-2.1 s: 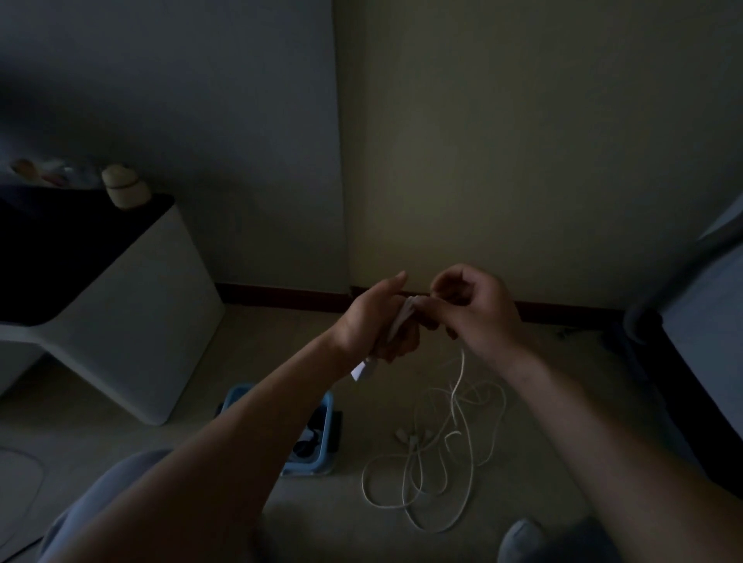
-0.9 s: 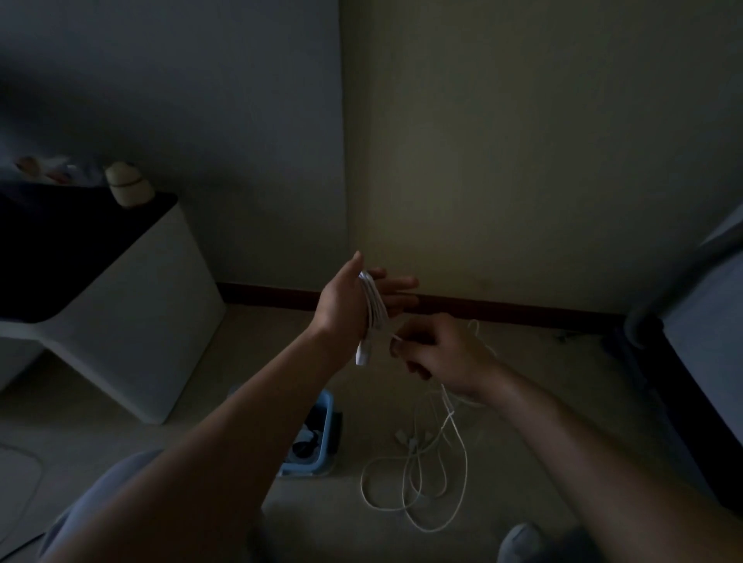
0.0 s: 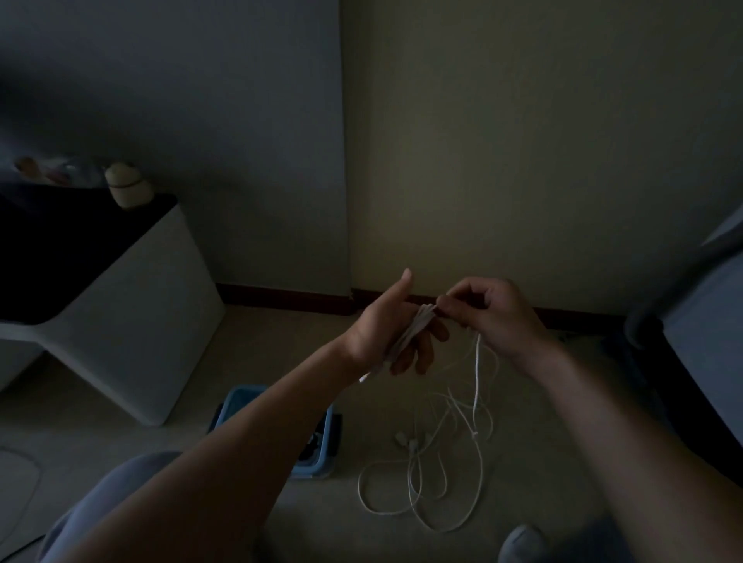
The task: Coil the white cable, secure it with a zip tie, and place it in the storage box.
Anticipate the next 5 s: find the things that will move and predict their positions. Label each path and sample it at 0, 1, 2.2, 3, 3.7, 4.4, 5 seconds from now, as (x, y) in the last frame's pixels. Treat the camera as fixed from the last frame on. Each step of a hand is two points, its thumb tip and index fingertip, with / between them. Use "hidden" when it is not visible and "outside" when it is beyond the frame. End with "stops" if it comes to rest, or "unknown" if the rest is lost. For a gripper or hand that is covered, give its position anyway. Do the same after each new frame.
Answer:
white cable: (412, 330) (356, 294) (426, 321) (388, 308) (371, 307) (412, 328) (411, 331)
left hand: (410, 270)/(445, 342) (328, 245)/(369, 263) (427, 302)/(435, 332) (374, 272)/(387, 283) (381, 279)/(389, 298) (411, 321)/(400, 321) (410, 320)/(422, 317)
right hand: (435, 298)/(440, 308) (399, 349)/(390, 344) (434, 298)/(432, 299) (416, 334)/(396, 319) (394, 347)/(384, 354) (409, 303)/(405, 308) (408, 342)/(398, 323)

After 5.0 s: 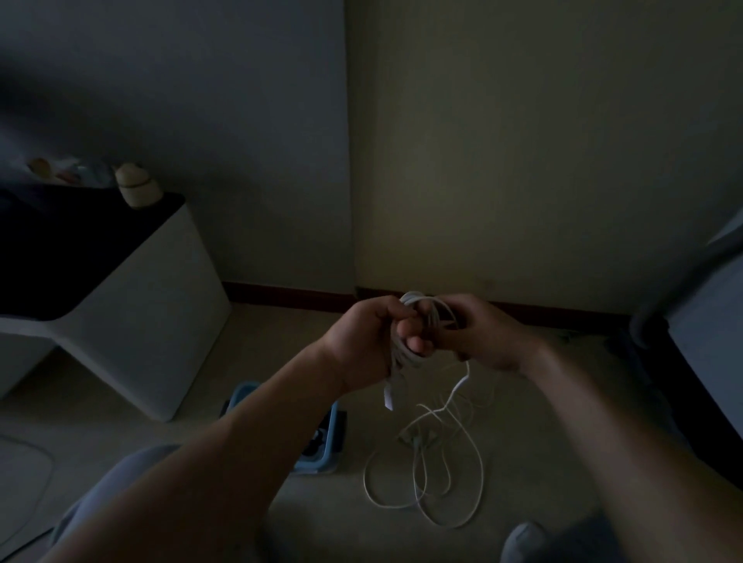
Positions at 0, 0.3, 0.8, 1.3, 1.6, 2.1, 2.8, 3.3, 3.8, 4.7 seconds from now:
white cable: (414, 327) (428, 327) (422, 326) (411, 314) (369, 294) (376, 300) (412, 321) (409, 319) (362, 299) (395, 320)
left hand: (414, 316)/(426, 313) (425, 297)/(435, 312) (427, 292)/(424, 324) (403, 270)/(403, 293) (347, 240)/(367, 260) (389, 261)/(396, 301) (417, 295)/(423, 336) (402, 281)/(406, 309) (326, 245)/(366, 265) (399, 279)/(414, 332)
right hand: (412, 338)/(402, 320) (424, 329)/(435, 322) (442, 293)/(439, 304) (429, 300)/(428, 312) (405, 335)/(390, 327) (393, 329)/(391, 338) (427, 307)/(432, 306) (430, 307)/(426, 307) (386, 352)/(380, 355) (427, 289)/(424, 311)

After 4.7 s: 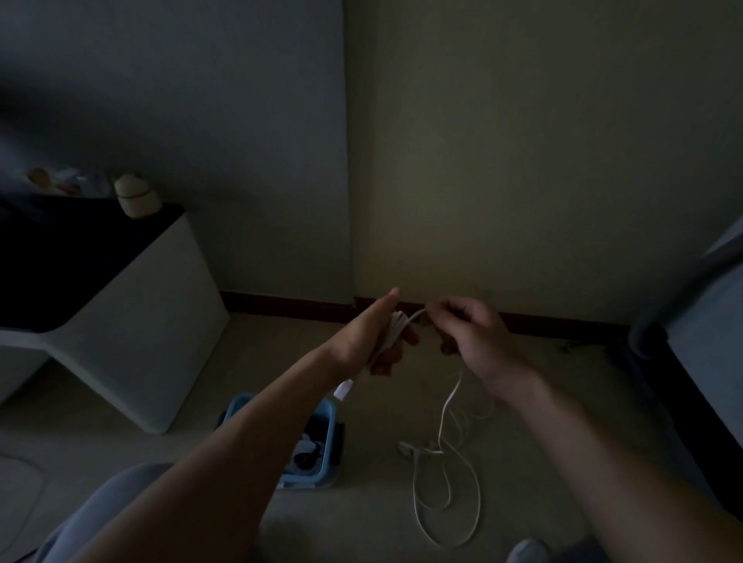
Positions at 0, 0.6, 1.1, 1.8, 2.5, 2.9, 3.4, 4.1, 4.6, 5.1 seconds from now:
white cable: (394, 333) (405, 337) (381, 306) (351, 293) (408, 339) (396, 323) (355, 307) (400, 321) (415, 339) (386, 311)
left hand: (397, 291)/(413, 345) (410, 304)/(413, 335) (365, 267)/(376, 288) (370, 262)/(377, 291) (419, 312)/(420, 352) (385, 282)/(390, 314) (345, 266)/(358, 275) (406, 309)/(406, 339) (417, 310)/(407, 346) (377, 279)/(381, 298)
right hand: (426, 302)/(422, 324) (426, 301)/(435, 329) (418, 326)/(416, 329) (387, 353)/(383, 364) (427, 311)/(437, 316) (418, 322)/(420, 339) (396, 357)/(382, 363) (414, 314)/(413, 331) (431, 299)/(434, 314) (419, 321)/(417, 331)

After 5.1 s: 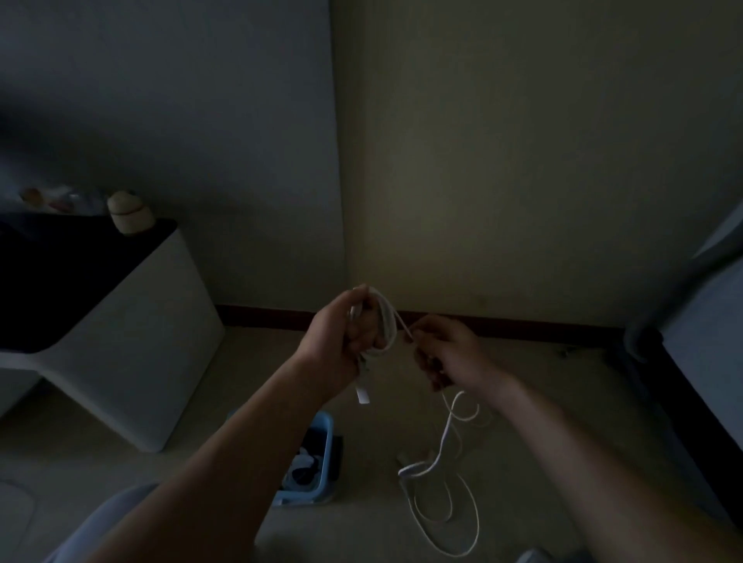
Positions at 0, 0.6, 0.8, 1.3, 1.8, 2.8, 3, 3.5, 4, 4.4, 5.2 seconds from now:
white cable: (378, 323) (349, 317) (364, 317) (398, 350) (405, 352) (351, 325) (362, 332) (391, 353) (388, 346) (379, 333) (352, 318)
left hand: (369, 292)/(373, 310) (358, 289)/(369, 295) (387, 317)/(391, 321) (399, 322)/(403, 365) (410, 335)/(408, 366) (343, 279)/(367, 309) (372, 286)/(380, 312) (410, 321)/(416, 367) (388, 307)/(391, 345) (371, 298)/(380, 321) (367, 301)/(378, 308)
right hand: (412, 332)/(410, 342) (382, 372)/(364, 362) (384, 377)/(378, 391) (385, 365)/(436, 354) (417, 324)/(422, 334) (385, 357)/(399, 377) (394, 340)/(391, 358) (403, 329)/(434, 333) (423, 307)/(429, 331) (416, 321)/(414, 341) (374, 372)/(361, 361)

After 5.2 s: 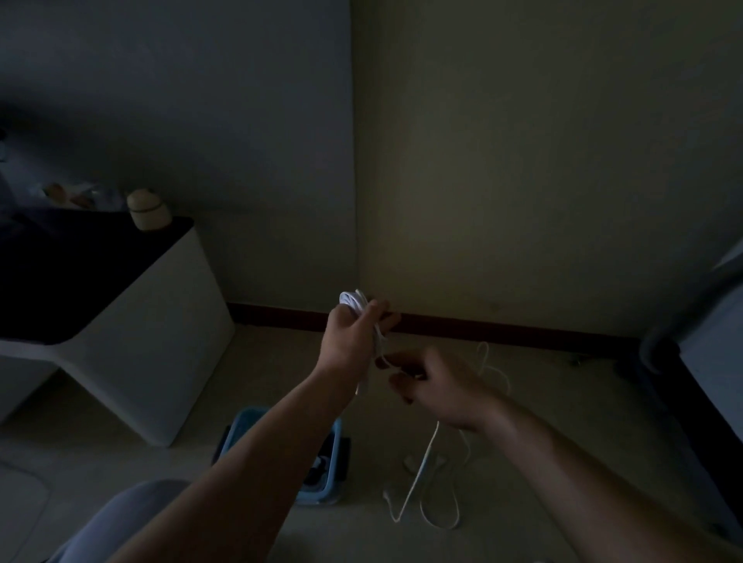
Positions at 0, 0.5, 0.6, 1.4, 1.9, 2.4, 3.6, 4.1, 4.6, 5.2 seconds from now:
white cable: (366, 319) (410, 350) (407, 351) (411, 346) (371, 325) (366, 321) (417, 348) (374, 320) (357, 318) (369, 323)
left hand: (381, 302)/(392, 310) (412, 310)/(419, 362) (411, 308)/(417, 365) (418, 329)/(424, 350) (362, 279)/(377, 292) (351, 269)/(383, 302) (417, 325)/(422, 354) (356, 283)/(368, 302) (365, 294)/(371, 305) (386, 319)/(374, 334)
right hand: (387, 374)/(374, 363) (392, 369)/(432, 357) (397, 368)/(445, 357) (424, 325)/(425, 340) (400, 365)/(384, 343) (392, 366)/(389, 375) (426, 313)/(436, 341) (408, 353)/(398, 363) (382, 383)/(368, 360) (378, 382)/(377, 360)

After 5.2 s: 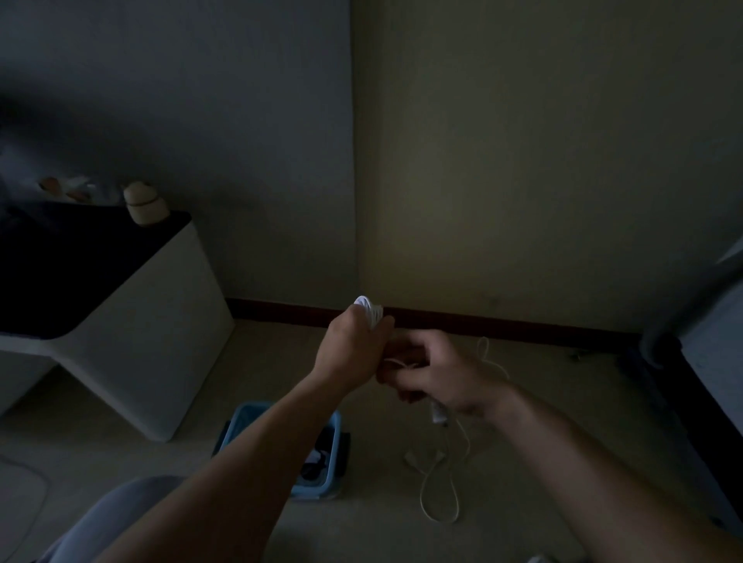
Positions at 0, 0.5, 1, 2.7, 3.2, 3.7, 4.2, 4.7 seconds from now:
white cable: (370, 317) (401, 373) (380, 386) hidden hidden (356, 486) (365, 364) (359, 332)
yellow zip tie: hidden hidden hidden outside outside (390, 479) (396, 359) (418, 303)
left hand: (387, 313)/(375, 328) (413, 319)/(436, 364) (398, 335)/(398, 371) (372, 562)/outside (369, 561)/(368, 543) (385, 447)/(379, 478) (371, 331)/(374, 358) (361, 294)/(376, 322)
right hand: (380, 376)/(378, 354) (407, 346)/(420, 336) (394, 351)/(392, 349) outside outside (391, 484)/(393, 480) (393, 356)/(398, 365) (408, 306)/(399, 299)

